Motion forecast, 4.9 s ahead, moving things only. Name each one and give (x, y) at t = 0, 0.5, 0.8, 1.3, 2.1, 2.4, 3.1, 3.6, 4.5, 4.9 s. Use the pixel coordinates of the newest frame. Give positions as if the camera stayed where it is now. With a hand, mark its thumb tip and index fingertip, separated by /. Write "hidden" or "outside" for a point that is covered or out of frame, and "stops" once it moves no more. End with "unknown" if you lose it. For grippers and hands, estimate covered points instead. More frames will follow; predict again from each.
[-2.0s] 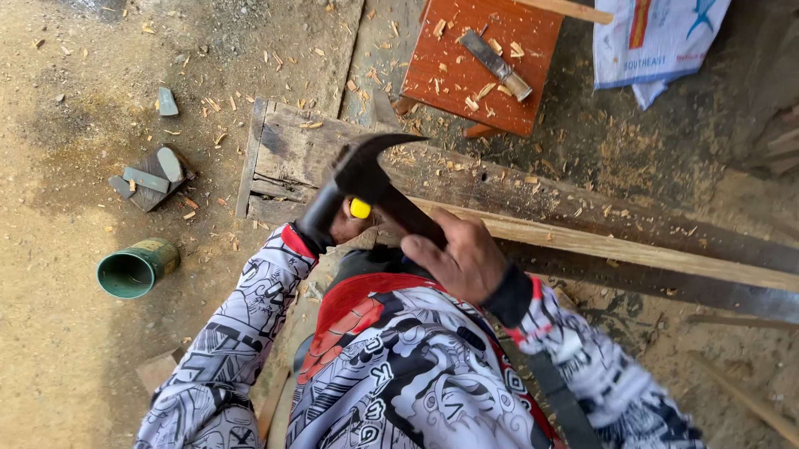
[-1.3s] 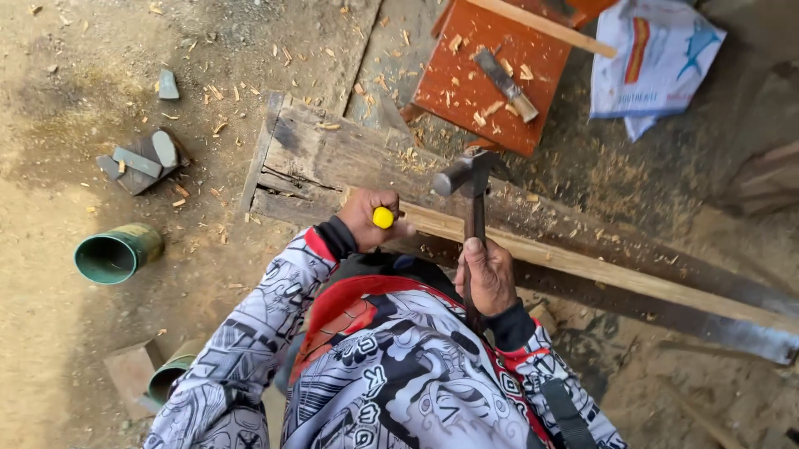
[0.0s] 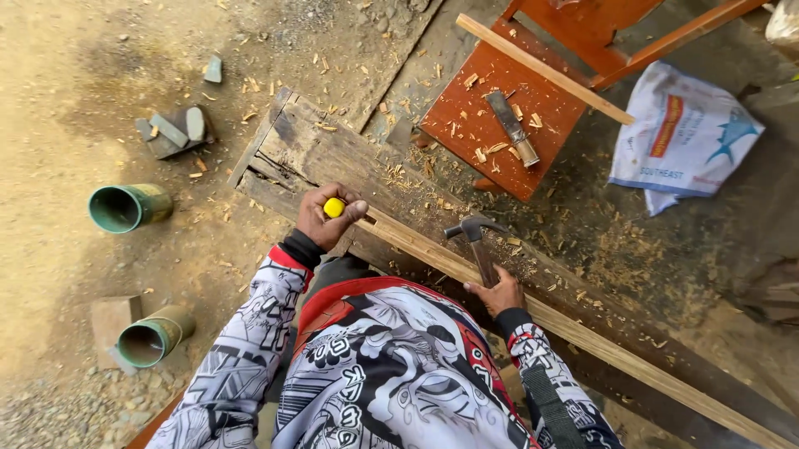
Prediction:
claw hammer with dark wooden handle: (479, 249) (475, 250) (480, 253) (488, 244) (423, 196) (360, 209) (311, 172) (301, 197) (463, 234) (437, 208)
yellow-handled chisel: (335, 208) (330, 205) (358, 234) (301, 172) (337, 219) hidden hidden hidden (287, 186) (297, 192)
left hand: (365, 207)/(353, 208) (369, 202)/(348, 212) (379, 222)/(364, 230) (319, 165)/(306, 147) (360, 205)/(345, 207) (357, 206)/(353, 198) (350, 193)/(350, 191) (352, 203)/(335, 181) (284, 165)/(284, 176) (314, 175)/(308, 186)
right hand: (467, 285)/(492, 268) (462, 283)/(481, 289) (465, 287)/(486, 293) (473, 281)/(487, 282) (420, 247)/(446, 248) (383, 255)/(420, 248) (317, 241)/(359, 221) (327, 244)/(367, 226) (450, 269)/(465, 282) (424, 247)/(442, 257)

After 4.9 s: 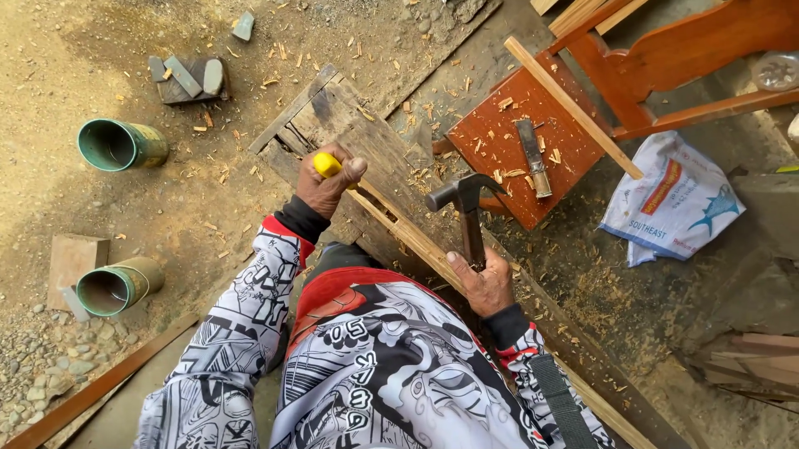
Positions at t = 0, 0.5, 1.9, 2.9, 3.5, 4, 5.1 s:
claw hammer with dark wooden handle: (471, 221) (441, 218) (455, 213) (504, 273) (502, 324) outside (484, 373)
yellow-handled chisel: (340, 177) (343, 179) (390, 218) (445, 255) (450, 247) (431, 250) (427, 249)
left hand: (361, 164)/(351, 173) (376, 176)/(363, 184) (419, 224)/(401, 217) (451, 268)/(458, 249) (479, 266)/(457, 251) (459, 267)/(437, 256) (448, 273)/(439, 258)
right hand: (451, 256)/(463, 268) (434, 260)/(446, 252) (461, 258)/(458, 262) (499, 299)/(490, 307) (487, 345)/(477, 347) outside/(511, 405) (450, 376)/(427, 365)

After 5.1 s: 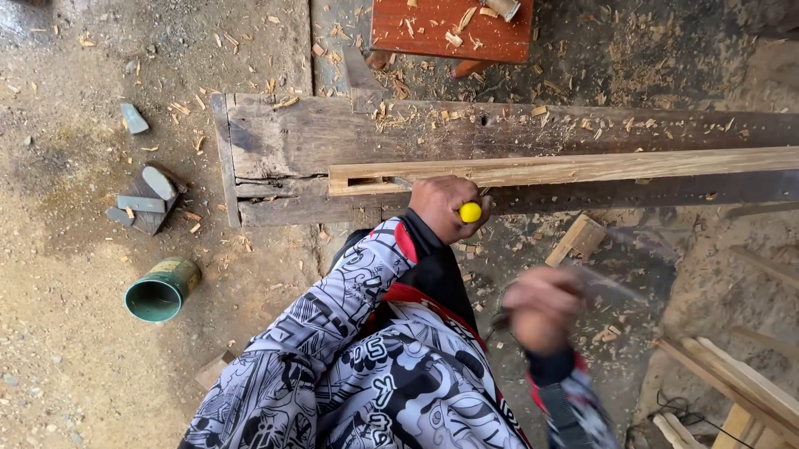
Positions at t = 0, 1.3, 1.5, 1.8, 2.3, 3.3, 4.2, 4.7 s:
claw hammer with dark wooden handle: (581, 287) (681, 289) (529, 266) (655, 228) (507, 221) (633, 247) (484, 233) (590, 236)
yellow-handled chisel: (449, 203) (452, 197) (451, 198) (441, 189) (420, 192) (449, 189) (444, 195) (300, 160)
left hand: (486, 210)/(466, 204) (485, 200)/(469, 199) (477, 204)/(470, 195) (463, 202)/(454, 190) (421, 208)/(419, 194) (487, 188)/(463, 189) (458, 205)/(451, 192) (298, 145)/(285, 137)
right hand: (549, 313)/(523, 310) (658, 317)/(602, 294) (531, 278)/(518, 269) (641, 255)/(596, 259) (501, 244)/(486, 268) (613, 274)/(582, 271) (482, 246)/(472, 274) (538, 261)/(549, 267)

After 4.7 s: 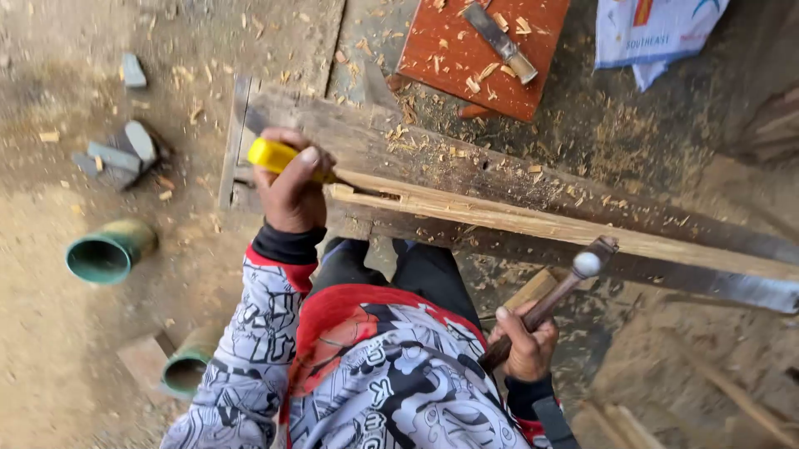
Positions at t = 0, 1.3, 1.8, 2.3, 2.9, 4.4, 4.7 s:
claw hammer with dark wooden handle: (558, 293) (560, 200) (539, 214) (545, 213) (562, 166) (114, 109) (133, 198)
yellow-handled chisel: (306, 170) (269, 218) (270, 231) (271, 241) (246, 191) (277, 200) (281, 203)
left hand: (308, 155)/(296, 144) (321, 211)/(315, 176) unknown
right hand: (507, 307)/(516, 315) (560, 245)/(572, 228) (542, 255)/(552, 241) (555, 256)/(570, 236) (567, 217)/(570, 198) (178, 174)/(156, 156) (198, 210)/(183, 184)

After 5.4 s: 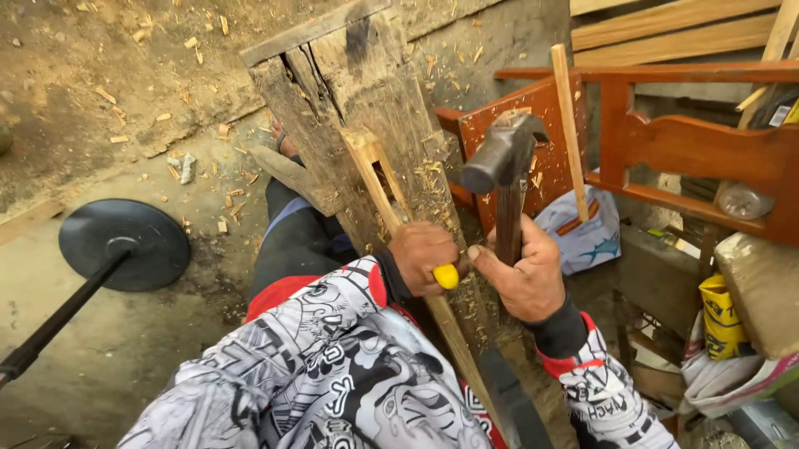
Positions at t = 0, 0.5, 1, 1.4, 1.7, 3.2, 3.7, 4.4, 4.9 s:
claw hammer with dark wooden handle: (508, 193) (459, 158) (451, 85) (592, 136) (407, 159) (453, 115) (421, 172) (558, 31) (492, 158)
yellow-handled chisel: (434, 262) (371, 141) (381, 151) (373, 145) (363, 161) (385, 161) (388, 178) (382, 155) (380, 155)
left hand: (463, 264)/(440, 262) (407, 135)/(392, 145) (414, 147)/(399, 154) (407, 136)/(387, 152) (399, 148)/(392, 139) (426, 155)/(405, 169) (422, 164)/(408, 145) (416, 140)/(400, 153) (415, 158)/(402, 157)
right hand: (472, 251)/(491, 245) (459, 224)/(474, 219) (460, 182)/(493, 178) (459, 123)/(497, 117) (435, 206)/(465, 201) (458, 192)/(476, 185) (452, 224)/(486, 210) (472, 138)/(504, 112) (479, 224)/(492, 230)

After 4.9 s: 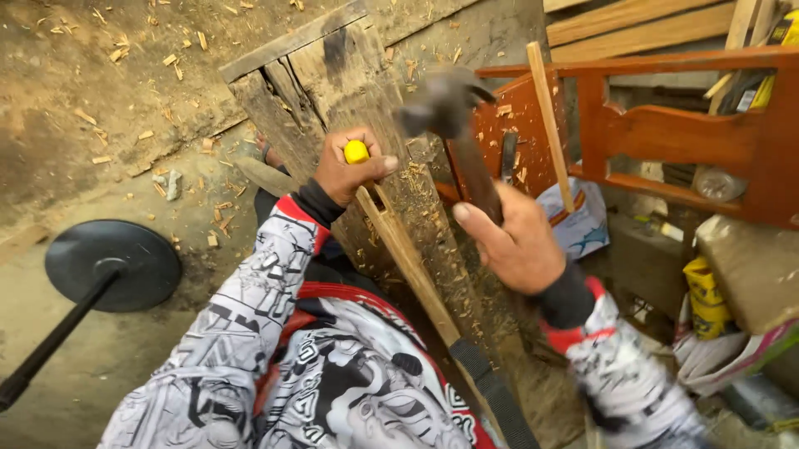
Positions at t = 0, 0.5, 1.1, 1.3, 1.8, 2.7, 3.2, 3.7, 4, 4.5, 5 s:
claw hammer with dark wooden handle: (464, 150) (540, 306) (571, 378) (564, 388) (513, 389) outside (477, 357) (470, 381) (467, 362) (485, 386) (445, 347)
yellow-handled chisel: (357, 155) (353, 144) (455, 282) (450, 276) (444, 275) (429, 265) (378, 202) (367, 140) (437, 269) (433, 266) (422, 271)
left hand: (392, 156)/(380, 155) (400, 156)/(382, 162) (488, 304)/(458, 289) (487, 306)/(455, 288) (483, 300)/(448, 284) (462, 279)/(436, 272) (410, 231)/(396, 224) (417, 155)/(398, 163) (469, 315)/(437, 293) (464, 297)/(436, 282) (449, 291)/(430, 278)
right hand: (457, 216)/(472, 221) (501, 317)/(503, 320) (509, 379)/(515, 378) (499, 386)/(506, 387) (486, 397)/(476, 380) outside/(525, 419) (463, 379)/(436, 379) (462, 396)/(430, 396) (466, 381)/(433, 379) (484, 398)/(453, 395) (436, 363)/(429, 359)

